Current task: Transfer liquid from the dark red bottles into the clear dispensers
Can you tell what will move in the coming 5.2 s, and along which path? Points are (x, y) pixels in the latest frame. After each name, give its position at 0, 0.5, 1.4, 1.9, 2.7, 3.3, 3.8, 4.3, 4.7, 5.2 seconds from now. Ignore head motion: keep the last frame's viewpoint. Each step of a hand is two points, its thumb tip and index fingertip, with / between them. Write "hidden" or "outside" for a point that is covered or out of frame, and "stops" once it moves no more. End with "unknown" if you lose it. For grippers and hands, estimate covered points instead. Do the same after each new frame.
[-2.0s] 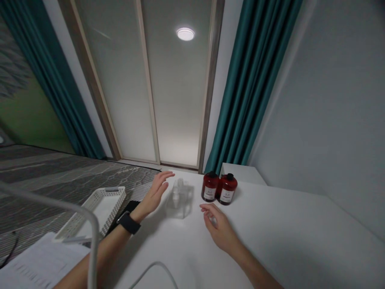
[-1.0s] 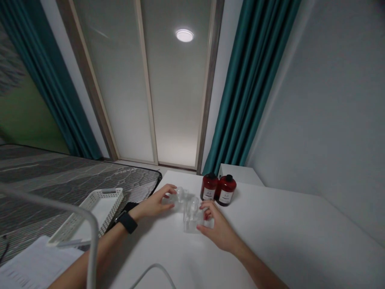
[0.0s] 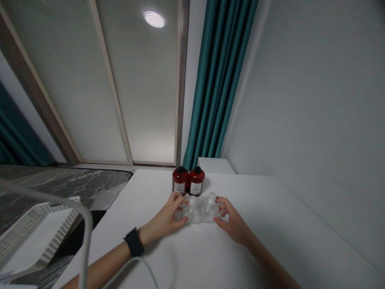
clear plastic dispenser bottle: (190, 210) (206, 206) (220, 200) stops
clear plastic dispenser bottle: (210, 209) (225, 207) (237, 203) stops
dark red labeled bottle: (180, 181) (180, 181) (180, 181) (180, 181) (179, 182) (162, 178) (154, 176) (146, 174) (142, 172) (140, 170)
dark red labeled bottle: (196, 181) (196, 181) (196, 181) (196, 181) (195, 182) (177, 179) (166, 176) (161, 173) (158, 171) (156, 170)
left hand: (185, 219)/(188, 206) (203, 213)/(206, 203) (211, 217)/(213, 201) (204, 212)/(208, 204) (176, 199)/(174, 173) (159, 196)/(153, 172) unknown
right hand: (216, 218)/(215, 204) (232, 216)/(230, 202) (233, 220)/(224, 208) (224, 217)/(214, 204) (197, 191)/(203, 173) (181, 187)/(185, 172) (167, 184)/(174, 165) unknown

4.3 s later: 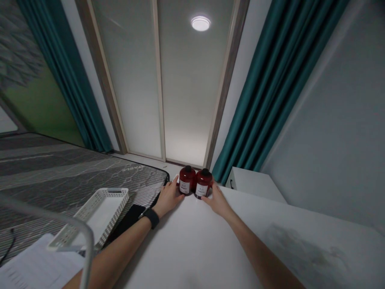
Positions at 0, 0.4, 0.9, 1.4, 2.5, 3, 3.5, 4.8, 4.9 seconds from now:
dark red labeled bottle: (186, 181) (182, 177) (180, 174) (179, 173) stops
dark red labeled bottle: (202, 183) (198, 179) (195, 177) (194, 176) stops
left hand: (182, 195)/(181, 179) (178, 190)/(178, 178) (176, 188)/(178, 177) (176, 186)/(176, 174) (176, 186)/(176, 177) (176, 186)/(175, 176) (176, 186)/(175, 178) (179, 183)/(180, 186) (186, 187)/(187, 189)

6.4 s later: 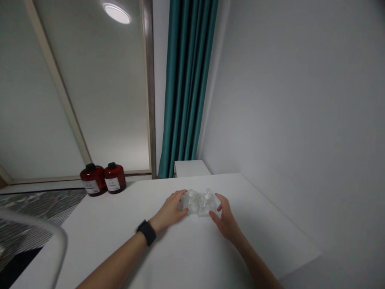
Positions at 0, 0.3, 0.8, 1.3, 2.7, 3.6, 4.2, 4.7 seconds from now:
clear plastic dispenser bottle: (190, 202) (186, 202) (145, 210) (138, 216) (127, 216) (85, 207) stops
clear plastic dispenser bottle: (208, 203) (204, 202) (166, 206) (161, 211) (147, 211) (107, 200) (104, 198) (102, 198)
left hand: (186, 210)/(189, 192) (183, 209)/(185, 192) (138, 220)/(144, 199) (134, 226)/(138, 203) (132, 223)/(122, 204) (91, 213)/(78, 199) (90, 211)/(79, 201) (91, 211)/(79, 202)
right hand: (212, 212)/(215, 195) (204, 211)/(208, 190) (165, 216)/(169, 193) (160, 221)/(166, 199) (149, 222)/(151, 202) (108, 208)/(113, 190) (106, 205)/(112, 187) (105, 205)/(109, 189)

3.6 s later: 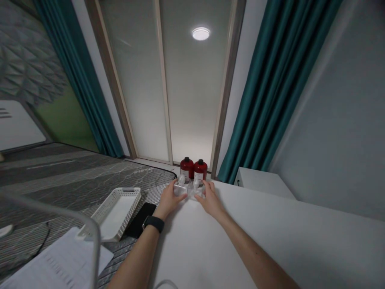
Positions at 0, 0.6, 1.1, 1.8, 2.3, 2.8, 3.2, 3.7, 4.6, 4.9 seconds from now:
left hand: (185, 195)/(178, 180) (184, 193)/(177, 182) (184, 193)/(177, 183) (184, 188)/(177, 175) (226, 217)/(230, 213) (229, 232)/(234, 234) (231, 237)/(238, 239) (230, 233)/(236, 236) (228, 234)/(236, 237) (229, 237)/(238, 240)
right hand: (196, 196)/(199, 182) (194, 192)/(198, 178) (194, 192)/(196, 180) (200, 196)/(204, 181) (235, 220)/(232, 207) (250, 233)/(241, 223) (249, 235)/(240, 221) (253, 233)/(244, 219) (245, 238)/(235, 230) (245, 238)/(235, 230)

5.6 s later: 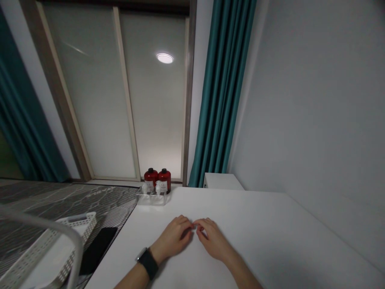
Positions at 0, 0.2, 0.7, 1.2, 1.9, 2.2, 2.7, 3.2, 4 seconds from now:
left hand: (188, 233)/(196, 233) (188, 232)/(195, 232) (187, 232)/(192, 232) (177, 224)/(181, 225) (157, 207)/(158, 202) (155, 206)/(154, 199) (152, 205)/(150, 199) (152, 204)/(153, 203) (143, 200)/(144, 195)
right hand: (200, 232)/(192, 229) (199, 231)/(192, 228) (201, 232)/(192, 228) (200, 232)/(192, 227) (184, 249)/(176, 246) (170, 222)/(164, 220) (162, 201)/(162, 194) (165, 204)/(165, 197) (166, 204)/(166, 198)

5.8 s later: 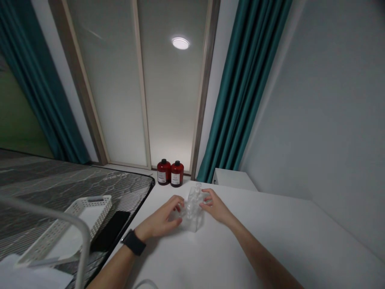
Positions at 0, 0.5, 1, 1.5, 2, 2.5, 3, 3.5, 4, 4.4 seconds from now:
dark red labeled bottle: (177, 174) (177, 174) (177, 174) (183, 162) (221, 193) (227, 213) (227, 216) (226, 218) (217, 232) (213, 234)
left hand: (181, 217)/(185, 208) (174, 173)/(176, 169) (177, 164)/(179, 164) (183, 155)/(185, 154) (219, 174)/(223, 173) (218, 191)/(223, 185) (188, 209)/(192, 200) (196, 221)/(199, 206) (195, 218)/(204, 206) (203, 221)/(210, 209)
right hand: (201, 204)/(202, 193) (199, 207)/(198, 195) (199, 208)/(198, 195) (205, 199)/(204, 186) (230, 192)/(227, 175) (240, 206)/(230, 198) (241, 207)/(230, 201) (238, 208)/(228, 200) (223, 226)/(219, 205) (213, 241)/(212, 212)

